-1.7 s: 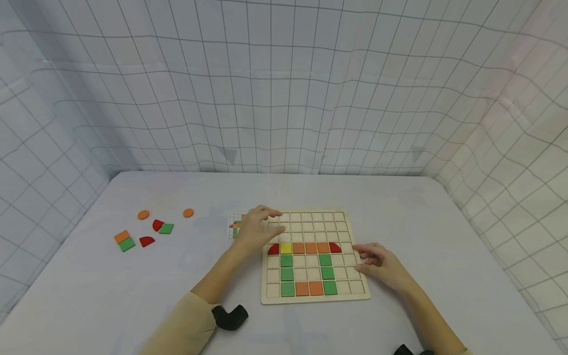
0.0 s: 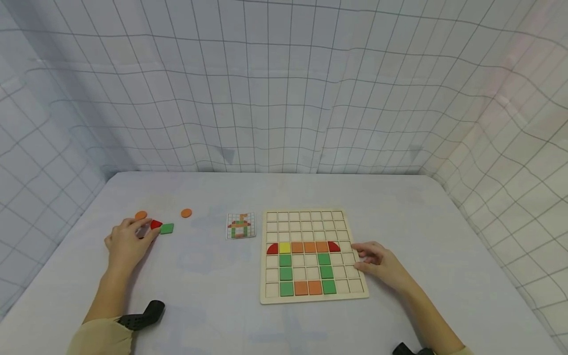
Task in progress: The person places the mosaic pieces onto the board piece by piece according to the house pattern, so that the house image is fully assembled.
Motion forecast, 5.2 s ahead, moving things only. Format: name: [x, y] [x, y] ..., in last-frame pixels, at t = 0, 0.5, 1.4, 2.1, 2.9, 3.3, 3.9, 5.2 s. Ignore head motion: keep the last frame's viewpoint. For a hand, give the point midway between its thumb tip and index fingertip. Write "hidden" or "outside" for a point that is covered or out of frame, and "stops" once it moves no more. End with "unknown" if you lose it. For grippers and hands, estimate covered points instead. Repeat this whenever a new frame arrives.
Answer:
red quarter-circle tile: [155, 224] [155, 225] [153, 224] [220, 216] [280, 232] [284, 234] stops
left hand: [146, 224] [148, 224] [148, 224] [216, 217] [276, 233] [280, 235] [281, 236] [269, 224]

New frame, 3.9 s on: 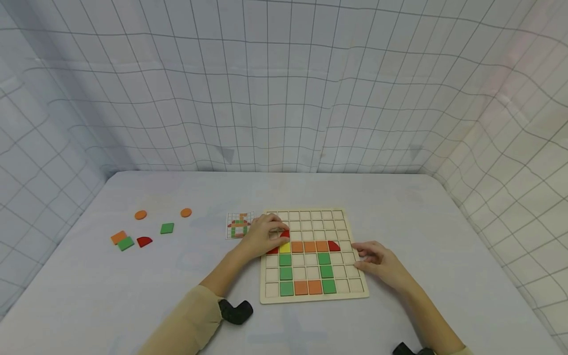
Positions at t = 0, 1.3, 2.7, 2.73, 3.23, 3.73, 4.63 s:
green square tile: [167, 228] [167, 228] [167, 227] [167, 227] [167, 227] [183, 217] [268, 223]
left hand: [280, 236] [269, 223] [159, 227] [159, 227] [157, 228] [174, 220] [259, 226]

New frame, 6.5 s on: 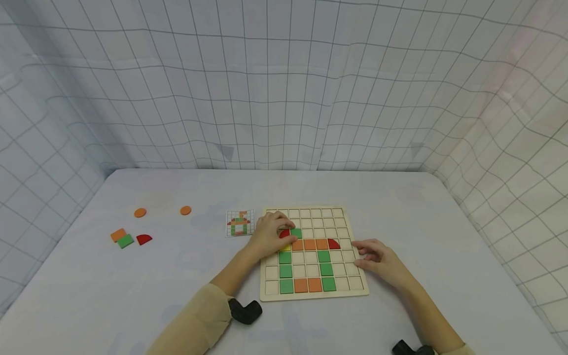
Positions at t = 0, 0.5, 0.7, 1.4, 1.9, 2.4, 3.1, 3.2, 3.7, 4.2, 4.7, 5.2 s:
green square tile: [125, 241] [125, 241] [125, 241] [125, 241] [125, 241] [125, 241] [125, 241] [125, 241] [125, 241] [129, 234] [176, 222] [237, 221]
left hand: [287, 233] [258, 217] [236, 216] [148, 227] [115, 238] [114, 241] [115, 242] [115, 242] [116, 242] [122, 234] [169, 224] [230, 221]

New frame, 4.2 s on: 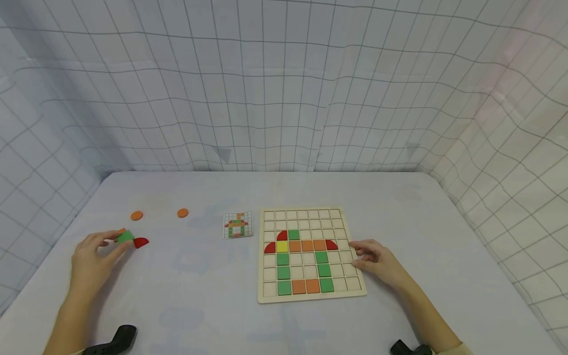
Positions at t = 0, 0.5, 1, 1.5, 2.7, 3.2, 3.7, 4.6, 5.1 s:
green square tile: [125, 238] [173, 225] [235, 223] [279, 226] [306, 234] stops
left hand: [118, 237] [166, 227] [228, 223] [272, 228] [299, 234] [299, 235] [298, 231] [225, 219] [171, 225]

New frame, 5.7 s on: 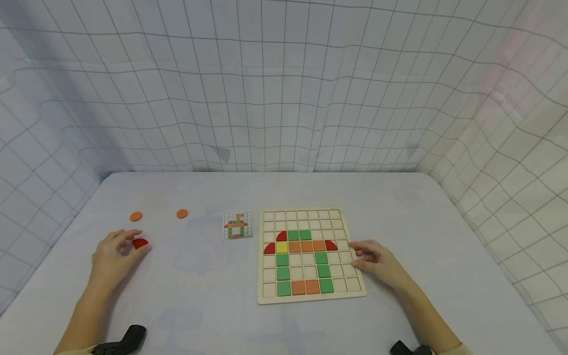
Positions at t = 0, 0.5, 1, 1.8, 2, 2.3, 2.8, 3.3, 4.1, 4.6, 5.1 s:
red quarter-circle tile: [139, 243] [139, 243] [139, 242] [148, 235] [161, 232] [192, 227] [246, 229] [283, 235] [313, 235] stops
left hand: [137, 239] [133, 242] [130, 243] [141, 236] [154, 233] [183, 229] [238, 231] [276, 237] [307, 235] stops

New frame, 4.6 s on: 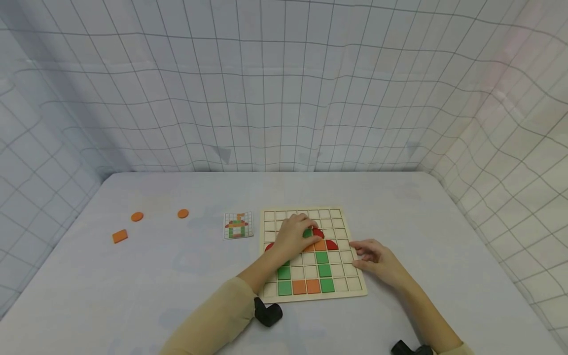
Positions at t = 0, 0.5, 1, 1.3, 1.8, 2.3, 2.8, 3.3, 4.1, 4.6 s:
left hand: [311, 233] [310, 233] [310, 233] [310, 233] [296, 219] [241, 210] [176, 211] [122, 225] [109, 234] [109, 235]

